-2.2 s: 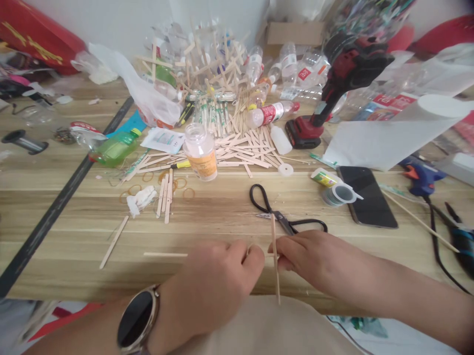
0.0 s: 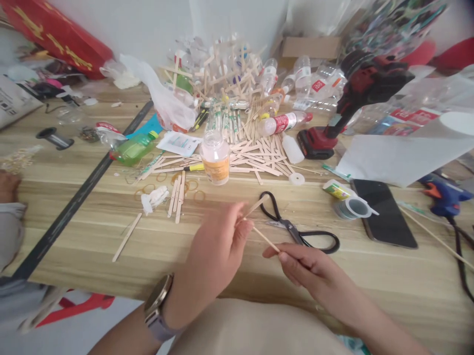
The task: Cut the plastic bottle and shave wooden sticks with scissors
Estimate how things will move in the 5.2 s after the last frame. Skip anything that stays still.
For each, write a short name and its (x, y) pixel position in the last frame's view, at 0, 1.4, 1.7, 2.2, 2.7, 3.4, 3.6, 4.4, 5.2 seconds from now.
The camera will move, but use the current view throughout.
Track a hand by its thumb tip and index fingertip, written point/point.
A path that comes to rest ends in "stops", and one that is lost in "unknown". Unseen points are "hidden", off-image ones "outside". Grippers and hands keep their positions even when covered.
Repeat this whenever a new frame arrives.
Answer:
flat wooden craft stick with a hole: (267, 240) (241, 222) (243, 222) (250, 229) (249, 231) (261, 237) (265, 234) (263, 241) (264, 243)
thin round wooden skewer: (238, 221) (287, 234) (288, 234) (298, 237) (295, 235) (309, 242) (311, 243) (313, 245) (317, 250)
left hand: (244, 221)/(246, 210) (243, 216)/(249, 223) (245, 214)/(253, 224) (253, 243)/(261, 231) (258, 244)/(262, 236) (268, 251)/(275, 221) (269, 251)/(278, 225) (274, 252)/(276, 228) (266, 256)/(266, 266)
right hand: (276, 252)/(263, 261) (294, 234)/(273, 227) (290, 236)/(276, 233) (298, 238)/(288, 243) (301, 238)/(284, 235) (278, 237)/(275, 251) (277, 238)/(277, 254) (287, 240)/(275, 245) (283, 249)/(277, 263)

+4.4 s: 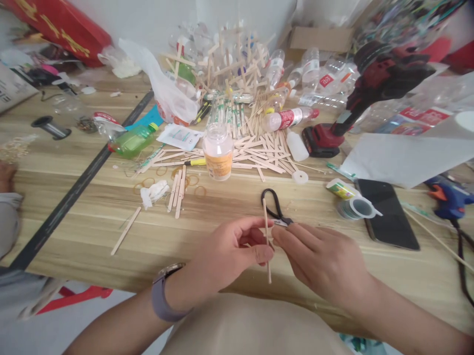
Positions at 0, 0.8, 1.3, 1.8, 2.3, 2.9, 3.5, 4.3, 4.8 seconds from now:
flat wooden craft stick with a hole: (267, 240) (268, 241) (263, 243) (258, 243) (262, 260) (266, 286) (268, 300) (271, 318) (269, 289)
thin round wooden skewer: (320, 246) (324, 251) (322, 252) (327, 254) (325, 266) (332, 287) (340, 292) (345, 296) (339, 289)
left hand: (279, 251)/(281, 227) (270, 255)/(270, 265) (267, 256)/(276, 256) (263, 249)/(264, 257) (269, 248)/(265, 266) (273, 287)/(265, 307) (279, 297)/(264, 321) outside/(264, 339) (275, 285)/(260, 317)
right hand: (292, 239)/(279, 244) (287, 248)/(280, 262) (278, 244)/(270, 254) (285, 247)/(275, 255) (294, 260)/(280, 276) (299, 290)/(285, 310) (302, 304)/(291, 316) (305, 315)/(297, 329) (308, 305)/(297, 314)

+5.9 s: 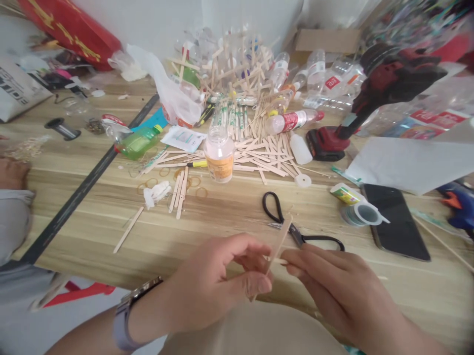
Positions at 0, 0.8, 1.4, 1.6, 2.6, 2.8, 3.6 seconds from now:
flat wooden craft stick with a hole: (272, 258) (290, 236) (291, 203) (304, 224) (272, 226) (270, 226) (274, 247)
thin round wooden skewer: (327, 269) (299, 248) (282, 217) (276, 229) (228, 248) (232, 250) (236, 261)
left hand: (274, 277)/(277, 262) (276, 241)/(283, 238) (268, 224)/(278, 228) (272, 231)/(273, 233) (268, 234)/(267, 249) (272, 239)/(267, 256) (265, 247)/(269, 264)
right hand: (299, 262)/(285, 271) (294, 238)/(272, 220) (322, 192)/(274, 226) (316, 191)/(280, 246) (268, 215)/(266, 227) (265, 217)/(262, 232) (279, 252)/(250, 234)

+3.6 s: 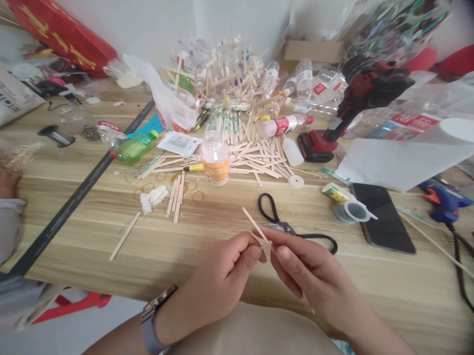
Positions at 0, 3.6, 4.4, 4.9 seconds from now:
flat wooden craft stick with a hole: (269, 245) hidden (267, 237) (249, 234)
thin round wooden skewer: (233, 260) (220, 317) (203, 229) (204, 224)
left hand: (261, 245)/(266, 261) (268, 350)/outside (239, 231)/(245, 219) (251, 243)/(251, 239)

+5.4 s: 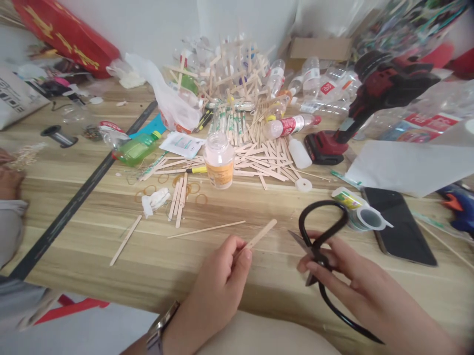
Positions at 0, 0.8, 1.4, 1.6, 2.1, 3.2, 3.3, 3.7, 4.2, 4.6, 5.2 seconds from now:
flat wooden craft stick with a hole: (250, 245) (261, 247) (269, 253) (272, 253) (248, 227) (278, 262) (277, 264) (279, 261) (276, 246) (280, 250) (283, 257)
black loop-handled scissors: (317, 258) (286, 266) (296, 264) (303, 264) (312, 274) (309, 275) (308, 272) (309, 265) (319, 265) (311, 260) (317, 262)
left hand: (251, 247)/(248, 263) (259, 246)/(252, 276) (264, 250)/(258, 285) (269, 250)/(263, 286) (251, 228)/(256, 249) (276, 265)/(274, 287) (271, 266)/(270, 286) (272, 260)/(271, 282) (276, 249)/(278, 264) (277, 255)/(278, 279) (279, 260)/(278, 287)
right hand: (307, 261)/(307, 251) (299, 269)/(271, 247) (276, 259)/(281, 283) (283, 264)/(276, 270) (303, 257)/(290, 247) (301, 258)/(299, 271) (293, 259)/(298, 271) (285, 269)/(294, 267) (301, 258)/(304, 266) (290, 255)/(293, 258) (298, 260)/(300, 260)

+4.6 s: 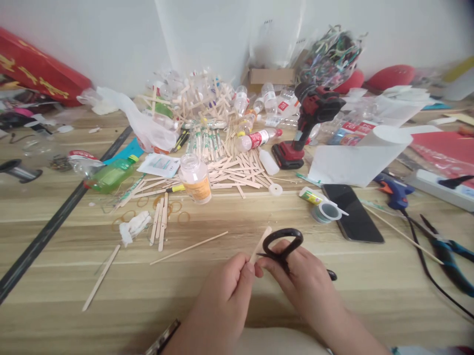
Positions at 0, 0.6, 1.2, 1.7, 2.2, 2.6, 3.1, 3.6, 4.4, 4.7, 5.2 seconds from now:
flat wooden craft stick with a hole: (256, 253) (258, 259) (255, 258) (257, 257) (259, 256) (261, 260) (260, 259) (259, 263) (250, 243) (252, 240) (257, 240)
black loop-handled scissors: (281, 257) (286, 258) (280, 263) (281, 254) (284, 254) (285, 255) (286, 255) (285, 258) (279, 259) (276, 255) (281, 241)
left hand: (252, 258)/(258, 283) (254, 263)/(257, 290) (251, 265)/(257, 287) (252, 263)/(256, 288) (254, 263)/(257, 290) (257, 267)/(258, 296) (257, 265)/(260, 294) (255, 266)/(258, 296) (246, 247)/(243, 273) (248, 247)/(246, 274) (252, 243)/(253, 274)
right hand: (262, 256)/(268, 259) (268, 259)/(274, 259) (271, 248)/(278, 265) (262, 256)/(274, 259) (265, 254)/(275, 262) (264, 260)/(269, 256) (269, 258)/(270, 263) (264, 264)/(279, 264) (277, 248)/(263, 240) (276, 245)/(265, 239) (265, 243)/(271, 263)

